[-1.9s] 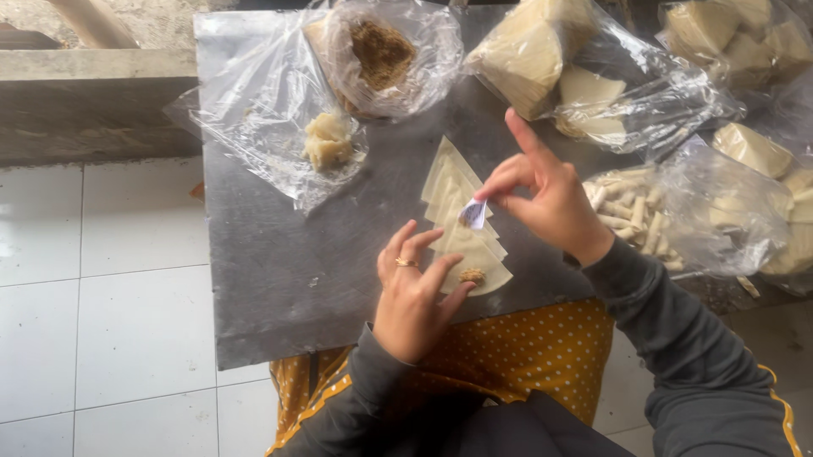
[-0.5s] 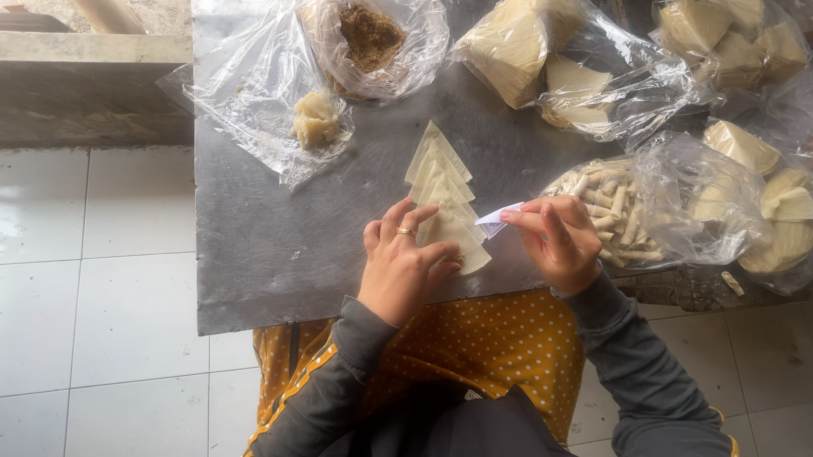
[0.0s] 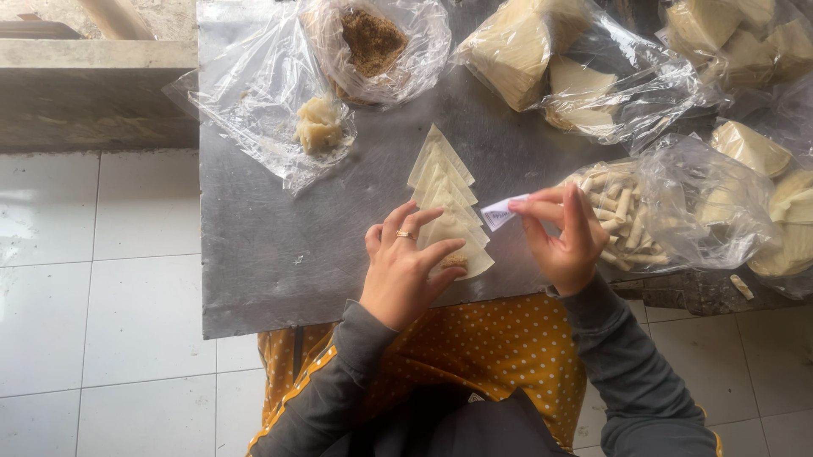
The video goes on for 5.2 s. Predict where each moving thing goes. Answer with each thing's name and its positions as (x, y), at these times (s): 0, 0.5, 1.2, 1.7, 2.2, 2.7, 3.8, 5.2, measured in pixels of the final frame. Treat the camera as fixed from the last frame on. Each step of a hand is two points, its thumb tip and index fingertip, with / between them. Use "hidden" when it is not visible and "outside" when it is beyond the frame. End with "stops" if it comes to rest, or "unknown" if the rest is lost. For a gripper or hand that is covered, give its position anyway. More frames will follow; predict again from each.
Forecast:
small white paper scoop: (500, 212) (375, 55) stops
left hand: (457, 267)/(456, 248) (434, 252)/(429, 245) (432, 276)/(410, 276) (433, 268)/(420, 271) (441, 271)/(436, 264) (453, 271)/(454, 267) (456, 273)/(460, 265) (456, 269)/(453, 267)
right hand: (516, 199)/(573, 171) (408, 36)/outside (483, 270)/(530, 209) (483, 262)/(534, 215) (468, 267)/(511, 225) (472, 263)/(510, 220) (468, 268)/(483, 231) (465, 271)/(457, 215)

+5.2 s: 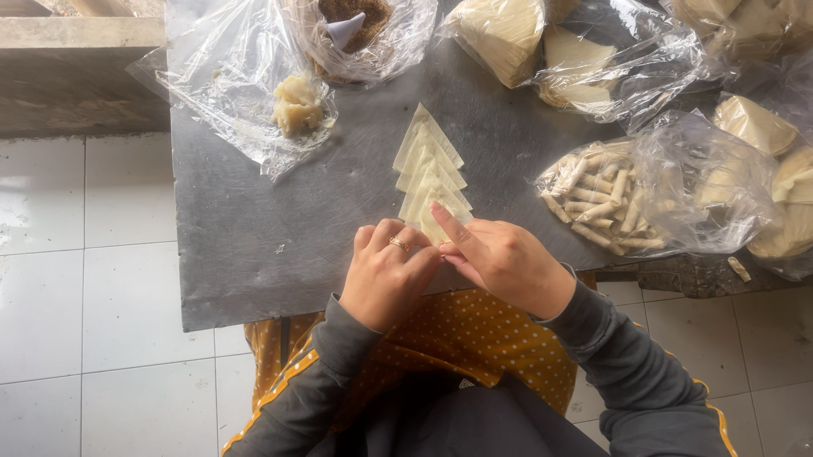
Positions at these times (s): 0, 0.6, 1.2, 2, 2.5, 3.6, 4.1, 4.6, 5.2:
triangular pastry wrapper with filling: (434, 230) (434, 227) (431, 226) (428, 226) (430, 220) (437, 217) (435, 209) (433, 219) (436, 210)
left hand: (436, 259)/(432, 257) (437, 251)/(429, 253) (433, 247)/(427, 243) (424, 258)/(430, 249) (426, 244)/(428, 239) (425, 243)/(425, 240) (431, 237)/(425, 231) (427, 247)/(425, 249) (429, 231)/(422, 235)
right hand: (446, 262)/(433, 202) (446, 248)/(430, 196) (443, 246)/(423, 180) (442, 241)/(413, 175) (443, 254)/(420, 225) (448, 239)/(433, 169) (444, 244)/(437, 212) (447, 244)/(437, 174) (442, 244)/(432, 204)

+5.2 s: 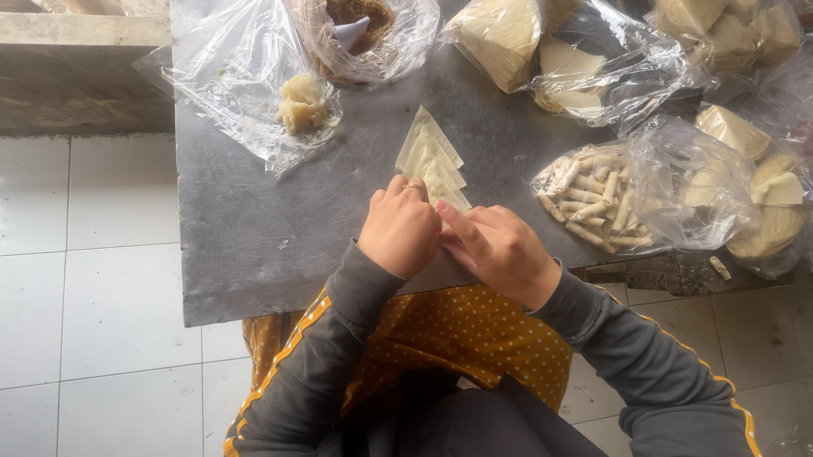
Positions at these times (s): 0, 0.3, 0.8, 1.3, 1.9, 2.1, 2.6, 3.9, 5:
left hand: (430, 228)/(424, 233) (431, 236)/(429, 236) (432, 229)/(425, 236) (432, 231)/(428, 235) (431, 218)/(425, 226) (430, 219)/(427, 224) (435, 223)/(427, 229) (432, 211)/(432, 212) (420, 206)/(420, 210)
right hand: (445, 240)/(440, 199) (443, 239)/(435, 178) (450, 235)/(445, 179) (447, 233)/(440, 169) (452, 231)/(450, 183) (449, 230)/(447, 179) (455, 222)/(462, 159) (453, 223)/(475, 178) (459, 220)/(481, 171)

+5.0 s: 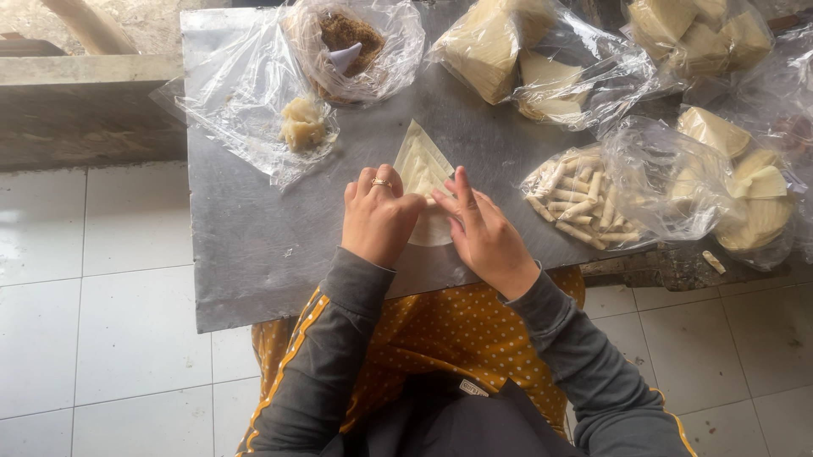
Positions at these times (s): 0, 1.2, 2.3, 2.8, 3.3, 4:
left hand: (413, 207)/(413, 210) (419, 221)/(400, 181) (416, 215)/(394, 192) (405, 211)/(388, 191) (383, 194)/(386, 190) (401, 229)/(399, 233)
right hand: (449, 218)/(464, 169) (440, 188)/(458, 117) (660, 249)/(762, 189) (668, 203)/(760, 156) (646, 209)/(759, 187) (401, 106)/(395, 52)

